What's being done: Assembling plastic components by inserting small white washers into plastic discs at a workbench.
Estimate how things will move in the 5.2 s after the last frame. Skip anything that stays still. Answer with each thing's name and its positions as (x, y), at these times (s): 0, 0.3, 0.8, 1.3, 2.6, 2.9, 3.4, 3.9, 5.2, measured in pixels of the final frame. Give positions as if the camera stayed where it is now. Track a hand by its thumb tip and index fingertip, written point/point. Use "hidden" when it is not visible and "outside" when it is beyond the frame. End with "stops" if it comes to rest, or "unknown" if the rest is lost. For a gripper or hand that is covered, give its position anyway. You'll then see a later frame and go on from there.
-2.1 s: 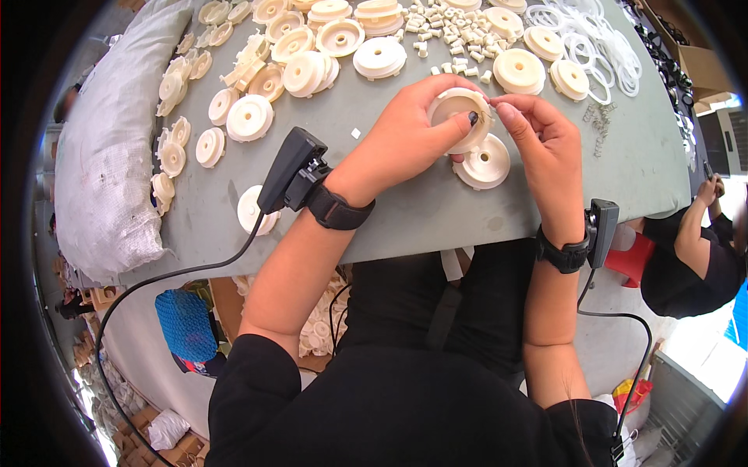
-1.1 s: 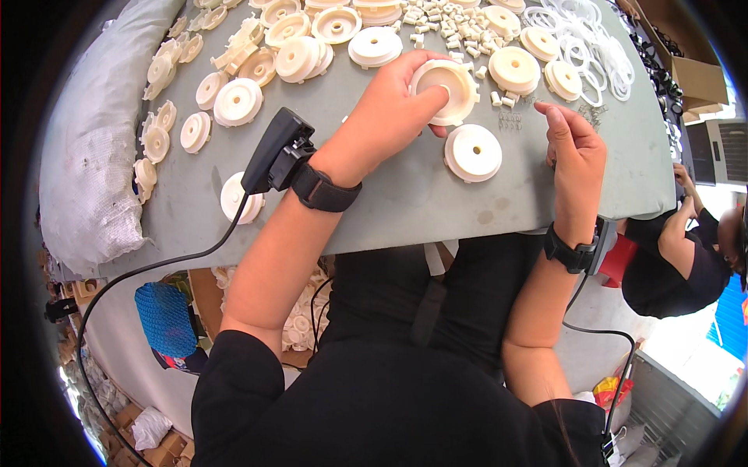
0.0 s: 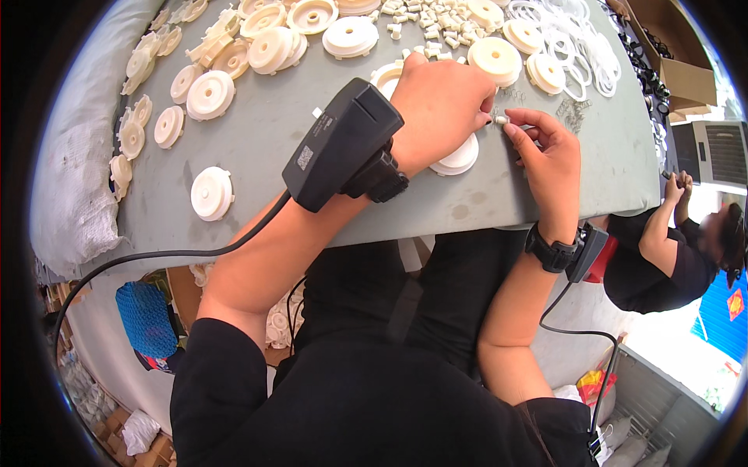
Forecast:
cream plastic disc with white ring: (389, 79) (389, 79) (389, 79) hidden (488, 98) (491, 99) (491, 93) (412, 15) outside
small cream plastic peg: (500, 119) (501, 123) (516, 121) (520, 140) (498, 112) hidden hidden hidden hidden
small metal spring: (490, 118) (492, 120) (505, 116) (514, 131) (492, 106) hidden hidden hidden hidden
left hand: (482, 115)/(477, 109) (480, 115)/(476, 107) (493, 118)/(497, 107) (492, 109)/(494, 90) (494, 131)/(481, 82) (491, 127)/(481, 84) (490, 97)/(488, 72) (410, 12)/(422, 8) outside
right hand: (510, 130)/(509, 118) (509, 132)/(509, 121) (521, 132)/(521, 118) (530, 149)/(526, 136) (509, 115)/(509, 102) (498, 113)/(500, 105) (493, 105)/(504, 92) (515, 97)/(510, 92) outside

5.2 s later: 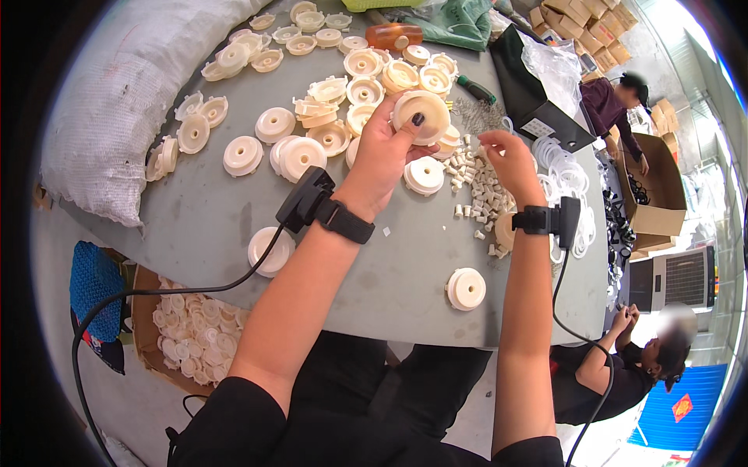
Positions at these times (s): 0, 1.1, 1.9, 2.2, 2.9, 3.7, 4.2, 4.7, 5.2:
cream plastic disc with white ring: (421, 117) (463, 191) (436, 203) (436, 202) (431, 204) (272, 246) (214, 301) hidden hidden
white assembled plastic disc: (270, 251) (270, 251) (270, 251) (270, 251) (270, 251) (227, 241) hidden hidden hidden
left hand: (420, 115)/(419, 97) (455, 190)/(488, 162) (444, 203)/(471, 165) (448, 206)/(468, 165) (437, 180)/(465, 149) (248, 266)/(227, 222) (230, 311)/(218, 283) (262, 203)/(247, 153) (332, 160)/(323, 102)
right hand: (487, 148)/(482, 142) (488, 192)/(487, 182) (475, 216)/(485, 207) (477, 218)/(483, 210) (466, 228)/(475, 220) (493, 210)/(493, 205) (497, 211)/(497, 204) (504, 198)/(503, 197) (461, 170)/(477, 141)

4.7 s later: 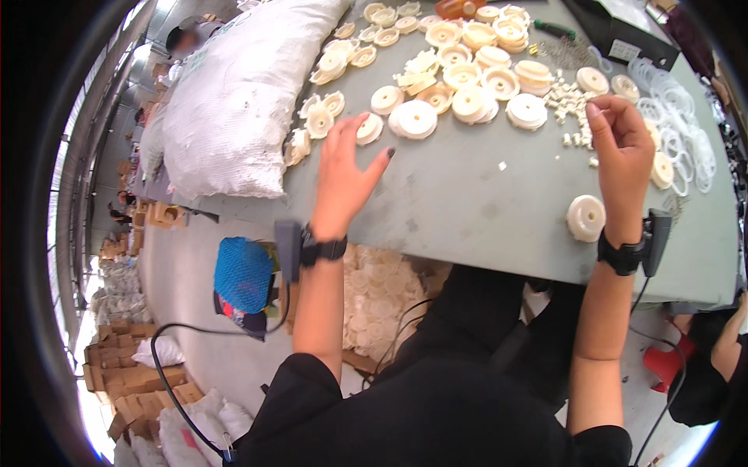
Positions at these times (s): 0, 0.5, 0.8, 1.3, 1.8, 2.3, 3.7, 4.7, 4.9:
white-topped plastic disc: (526, 111) (526, 111) (526, 111) (526, 111) (487, 140) (477, 154) stops
cream plastic disc: (533, 77) (533, 77) (538, 74) (529, 78) (534, 136) stops
cluster of cream plastic discs: (478, 88) (478, 88) (478, 84) (437, 77) (425, 78) (428, 78) stops
handful of small white washers: hidden hidden hidden hidden (508, 78) (508, 78) (568, 57) (571, 87) (572, 89)
left hand: (385, 159)/(363, 123) (440, 117)/(413, 71) (503, 117)/(497, 91) (466, 100)/(454, 84) (453, 96)/(440, 82) stops
right hand: (588, 108)/(589, 108) (554, 100)/(560, 70) (537, 83)/(535, 59) (534, 89)/(537, 60) (498, 146)/(490, 109) (524, 101)/(533, 78) (573, 41)/(573, 44) (561, 53)/(567, 71) (560, 55)/(566, 74)

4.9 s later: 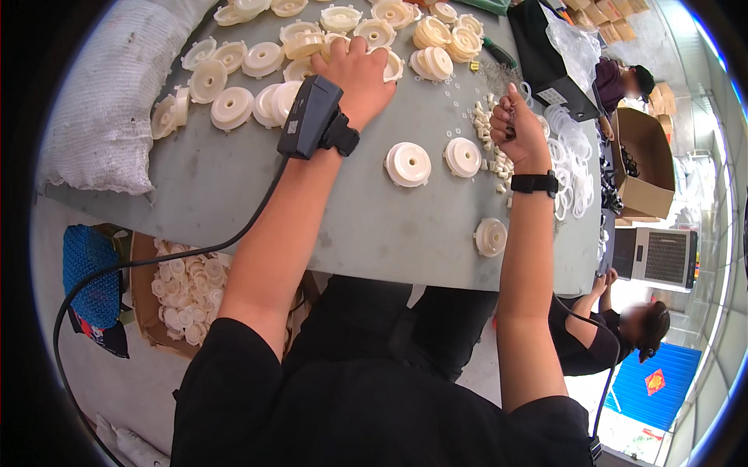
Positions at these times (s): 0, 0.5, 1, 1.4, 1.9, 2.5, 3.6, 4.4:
white-topped plastic disc: (408, 165) (408, 165) (408, 165) (408, 165) (408, 165) (410, 158) (404, 182) (423, 175)
cluster of cream plastic discs: (369, 56) (369, 55) (373, 57) (374, 56) (361, 57) (362, 69) stops
handful of small white washers: (510, 124) (513, 135) (484, 169) (456, 200) stops
left hand: (382, 83)/(377, 65) (382, 82)/(376, 64) (385, 80)/(379, 61) (386, 80)/(379, 60) (376, 79)/(370, 66) (404, 171)/(410, 138) (404, 173)/(392, 159) (426, 172)/(412, 151)
right hand: (509, 87)/(506, 105) (520, 96)/(516, 119) (440, 186)/(456, 193) (461, 189)/(461, 184) (520, 189)/(503, 182) (530, 198)/(518, 186) (516, 226)/(527, 215) (508, 210)/(510, 208)

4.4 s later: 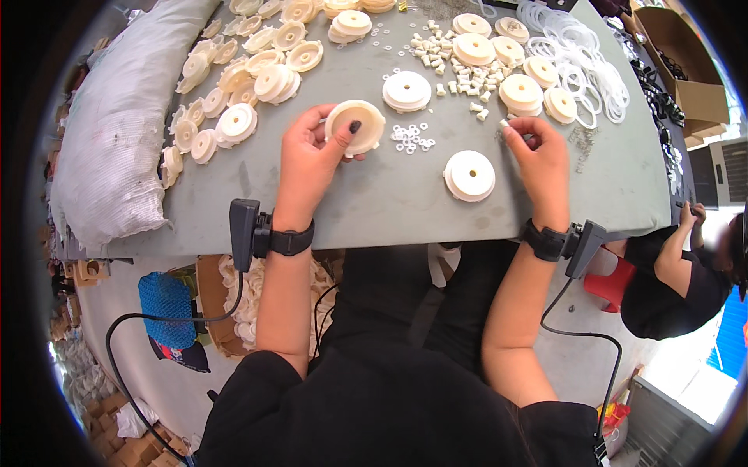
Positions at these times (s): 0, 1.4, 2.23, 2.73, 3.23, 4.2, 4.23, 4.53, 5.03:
white-topped plastic disc: (355, 127) (365, 63) (371, 74) (399, 96) (394, 94) (402, 105) stops
small cream plastic peg: (505, 124) hidden hidden hidden hidden hidden hidden (419, 107) (425, 110)
left hand: (355, 123)/(348, 112) (369, 66)/(367, 45) (375, 72)/(383, 53) (404, 106)/(421, 70) (399, 98)/(416, 68) (420, 121)/(431, 87) (420, 121)/(431, 86) (419, 120)/(423, 79) (420, 121)/(419, 87)
right hand: (508, 134)/(513, 132) (453, 127)/(457, 122) (524, 143)/(527, 132) (417, 121)/(433, 110) (425, 114)/(412, 103) (428, 117)/(436, 107) stops

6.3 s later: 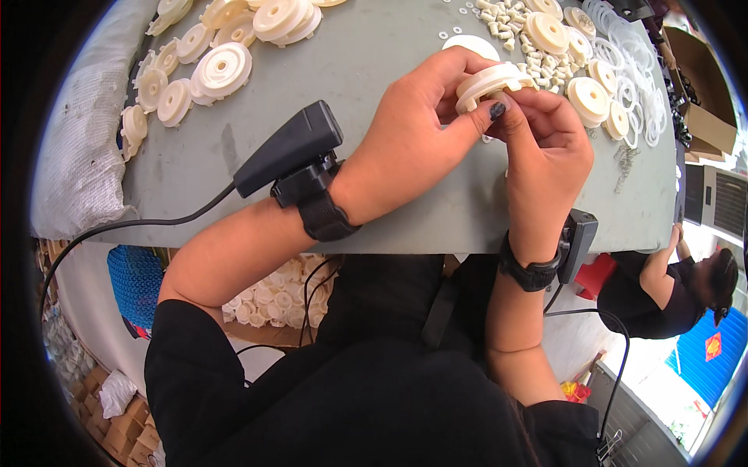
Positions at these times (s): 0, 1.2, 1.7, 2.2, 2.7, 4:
white-topped plastic disc: (493, 88) outside outside (408, 9) (434, 54) (431, 95)
small white washer: hidden hidden hidden (498, 94) (499, 81) (446, 105)
left hand: (503, 114)/(498, 79) outside outside (399, 9)/outside (393, 43)/(459, 1) (402, 83)/(455, 17)
right hand: (506, 99)/(512, 89) (539, 96)/(539, 90) (509, 81)/(516, 65) (508, 96)/(512, 92) (502, 95)/(505, 85) (450, 124)/(467, 106)

